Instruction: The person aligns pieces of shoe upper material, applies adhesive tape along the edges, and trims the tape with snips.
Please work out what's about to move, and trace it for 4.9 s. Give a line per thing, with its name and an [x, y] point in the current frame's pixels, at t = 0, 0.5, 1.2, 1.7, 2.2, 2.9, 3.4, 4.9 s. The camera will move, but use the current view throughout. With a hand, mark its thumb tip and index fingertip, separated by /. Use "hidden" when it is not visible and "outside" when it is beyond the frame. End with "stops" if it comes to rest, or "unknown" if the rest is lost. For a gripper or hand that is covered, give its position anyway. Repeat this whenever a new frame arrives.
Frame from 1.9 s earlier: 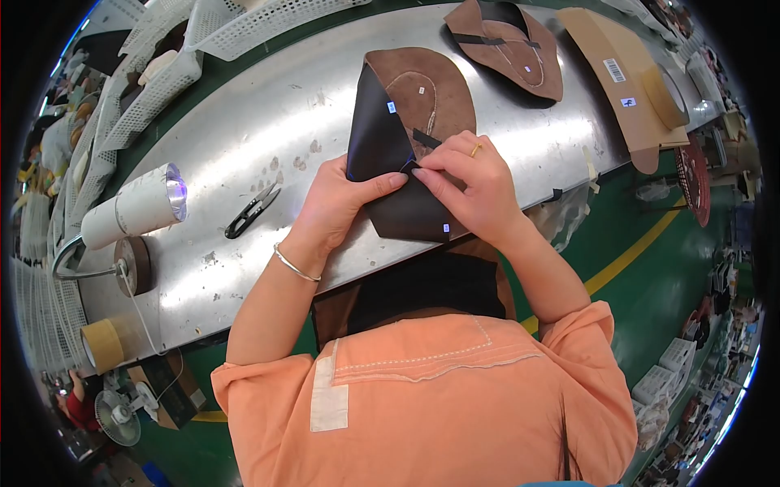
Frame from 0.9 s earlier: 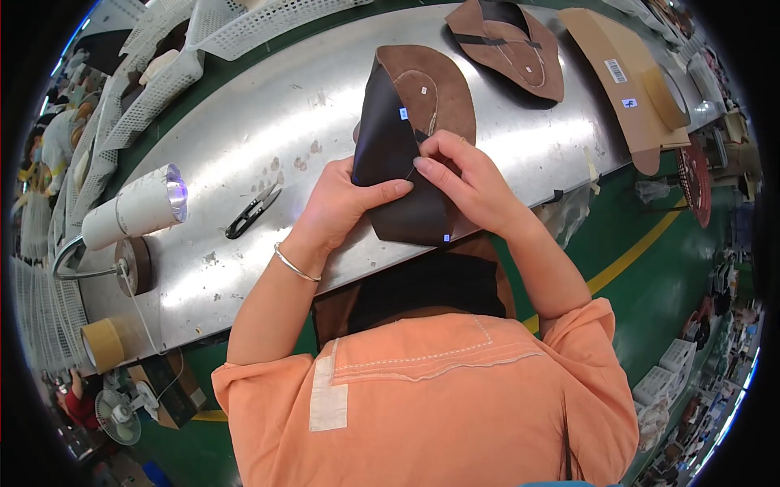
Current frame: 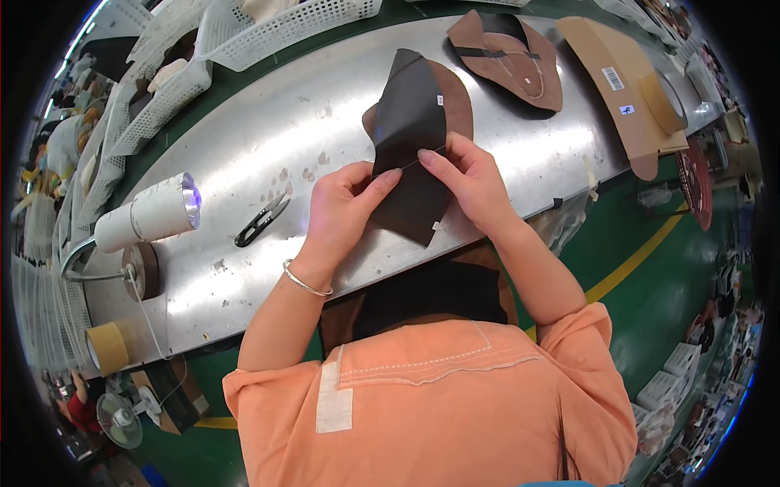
brown and black shoe upper: [417, 136] [420, 137] [420, 138] [418, 140] [413, 184] [433, 204] [428, 185] [298, 88]
black thread snips: [262, 220] [262, 220] [262, 220] [262, 220] [262, 220] [262, 220] [262, 220] [288, 228]
left hand: [395, 176]/[389, 183] [398, 176]/[387, 187] [400, 177]/[403, 169] [399, 179]/[400, 169] [372, 243]/[388, 214] [359, 217]/[353, 193] [328, 142]/[370, 128] [271, 243]/[273, 234]
right hand: [424, 155]/[426, 161] [439, 152]/[437, 172] [421, 174]/[434, 179] [423, 168]/[429, 186] [462, 141]/[447, 128] [458, 140]/[462, 120] [502, 117]/[496, 101] [559, 209]/[557, 205]

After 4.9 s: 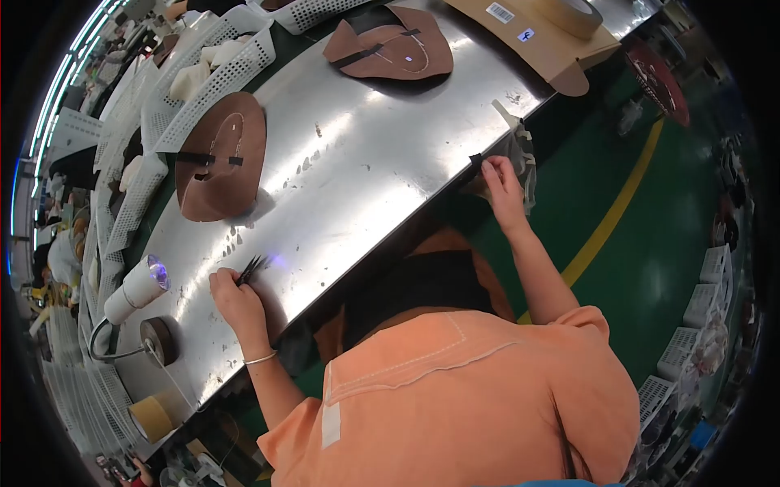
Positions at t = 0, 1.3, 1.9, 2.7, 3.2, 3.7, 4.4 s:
brown and black shoe upper: [392, 45] [391, 45] [374, 109] [335, 132] [338, 197] [276, 56] [345, 135]
black thread snips: [249, 272] hidden [311, 90] [278, 191] [332, 293] [205, 105] [305, 189]
black adhesive tape strip: [477, 161] hidden [441, 199] [431, 207] [340, 220] [390, 160] [374, 168]
left hand: [237, 287]/[235, 280] [384, 75]/[402, 62] [326, 86]/[338, 70] [308, 169]/[305, 177] [353, 286]/[346, 257] [232, 66]/[223, 65] [337, 190]/[337, 190]
right hand: [484, 164]/[483, 162] [413, 242]/[413, 235] [441, 202]/[440, 200] [427, 213]/[425, 210] [343, 221]/[344, 225] [390, 173]/[386, 171] [370, 175]/[373, 169]

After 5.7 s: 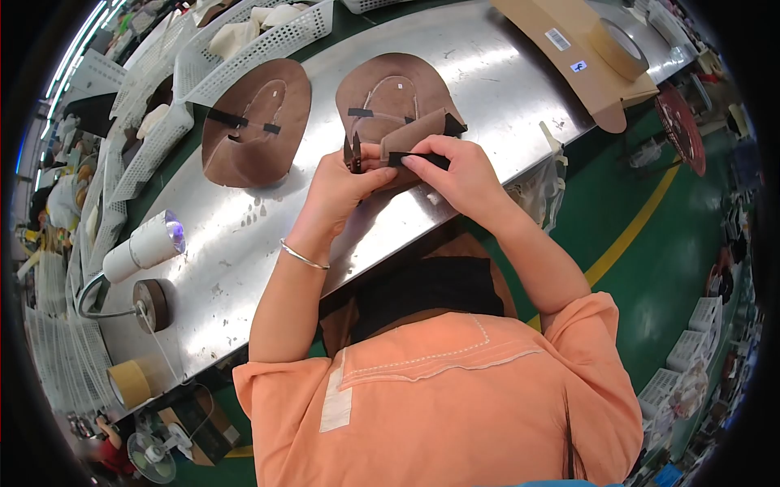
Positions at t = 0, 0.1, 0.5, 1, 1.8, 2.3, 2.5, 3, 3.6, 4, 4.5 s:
black thread snips: [352, 155] [352, 155] [351, 155] [349, 155] [355, 156] [358, 158] [362, 157] [368, 160] [368, 163] [373, 156] [377, 161]
black adhesive tape strip: [414, 159] [414, 159] [412, 157] [427, 183] [441, 163] [412, 172] [430, 161] [443, 152] [442, 150] [444, 153] [461, 151]
left hand: [398, 172]/[394, 155] [397, 172]/[393, 154] [397, 173]/[391, 156] [390, 162]/[383, 164] [396, 162]/[389, 160] [398, 165]/[393, 163] [402, 167]/[396, 166] [408, 173]/[401, 176] [415, 171]/[405, 174] [420, 165]/[407, 170] [421, 171]/[409, 176]
right hand: [411, 162]/[417, 160] [410, 161]/[416, 158] [406, 160]/[415, 158] [445, 204]/[461, 197] [454, 176]/[465, 148] [430, 190]/[439, 186] [447, 168]/[460, 162] [447, 151]/[459, 143] [441, 150]/[452, 145] [455, 159]/[465, 150] [481, 147]/[505, 140]

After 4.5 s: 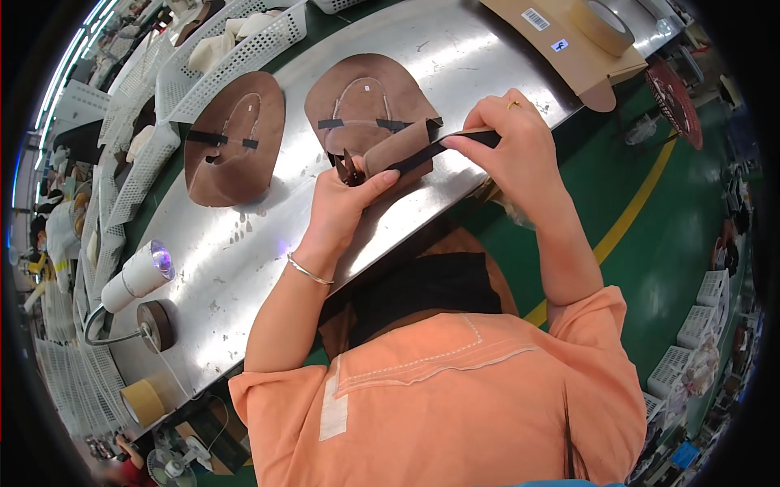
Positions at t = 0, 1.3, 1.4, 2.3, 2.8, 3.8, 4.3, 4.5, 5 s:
brown and black shoe upper: [372, 122] [382, 91] [382, 91] [382, 91] [382, 91] [395, 125] stops
black thread snips: [349, 169] [435, 162] [435, 161] [432, 156] [411, 164] [367, 182] hidden hidden hidden
black adhesive tape strip: [433, 150] [450, 165] [451, 166] [454, 175] [495, 186] [468, 150] [450, 148] [454, 148] [463, 150]
left hand: [395, 175]/[383, 181] [412, 156]/[418, 145] [415, 157]/[421, 147] [411, 153]/[425, 141] [446, 172]/[446, 173] [422, 185]/[403, 167] [392, 152]/[397, 153] [392, 155]/[399, 159] [407, 162]/[410, 166]
right hand: [453, 144]/[478, 134] [451, 169]/[477, 165] [452, 171]/[477, 165] [463, 177]/[489, 178] [464, 183]/[491, 182] [433, 146]/[463, 151] [411, 168]/[452, 147] [410, 173]/[453, 145] [419, 144]/[454, 146]

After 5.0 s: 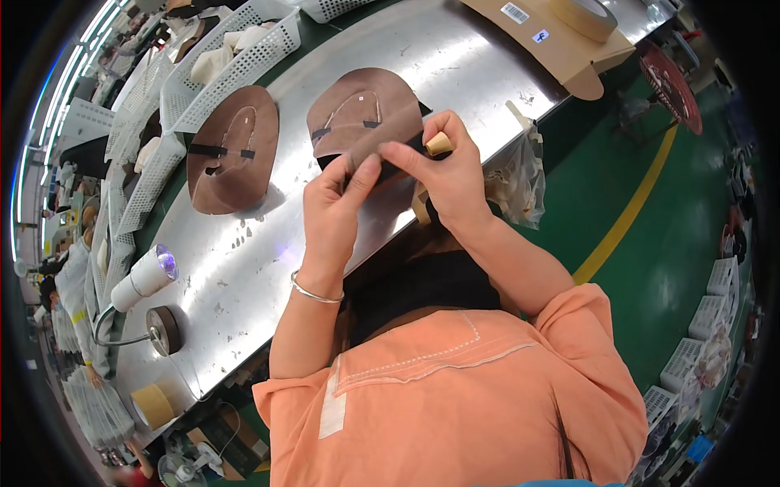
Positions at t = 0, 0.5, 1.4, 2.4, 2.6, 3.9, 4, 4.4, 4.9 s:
brown and black shoe upper: [366, 123] [361, 127] [366, 134] [333, 127] [333, 127] [342, 128] [329, 92] [334, 145] [313, 154]
black thread snips: hidden [331, 194] [353, 188] [283, 211] [343, 265] hidden hidden [311, 199] [263, 213]
black adhesive tape strip: [435, 145] [433, 177] [410, 203] [416, 193] [390, 209] [381, 230] [390, 222] [384, 216] [344, 185]
left hand: [379, 159]/[385, 163] [363, 169]/[364, 157] [365, 205]/[363, 188] [311, 199]/[298, 189] [376, 240]/[358, 221] [357, 85]/[348, 87] [321, 35]/[319, 41] [342, 178]/[341, 186] [286, 174]/[296, 188]
right hand: [391, 142]/[427, 141] [389, 179]/[396, 157] [393, 207]/[396, 196] [397, 195]/[407, 196] [380, 217]/[384, 206] [394, 235]/[400, 230] [402, 226]/[409, 220] [395, 219]/[400, 216] [359, 189]/[358, 181]

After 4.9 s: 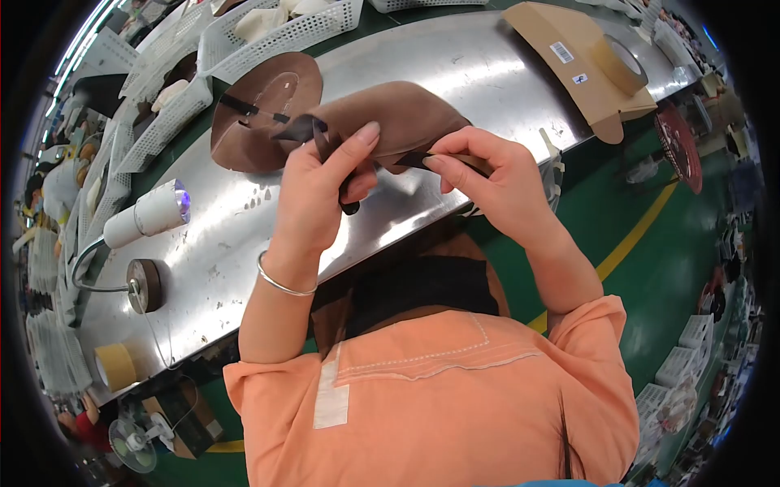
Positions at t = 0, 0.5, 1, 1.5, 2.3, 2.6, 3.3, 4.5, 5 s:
brown and black shoe upper: [388, 124] [378, 117] [392, 112] [390, 114] [404, 113] [400, 112] [399, 117] [400, 121] [403, 125]
black thread snips: [331, 164] [352, 166] [357, 133] [358, 119] [366, 114] [382, 137] [381, 121] [371, 137] [386, 129]
black adhesive tape strip: [420, 159] [415, 146] [427, 123] [419, 115] [436, 116] [447, 116] [434, 121] [444, 120] [461, 136]
left hand: [372, 132]/[372, 149] [369, 121]/[370, 144] [389, 101]/[390, 121] [392, 92]/[387, 121] [409, 110]/[407, 120] [411, 108]/[422, 120] [416, 106]/[407, 129] [402, 114]/[399, 121] [437, 130]/[430, 121]
right hand: [436, 166]/[433, 159] [424, 144]/[426, 148] [442, 125]/[444, 130] [432, 112]/[437, 113] [453, 114]/[461, 112] [456, 114]/[466, 118] [448, 116]/[457, 117] [483, 121]/[490, 121] [489, 151]/[499, 142]

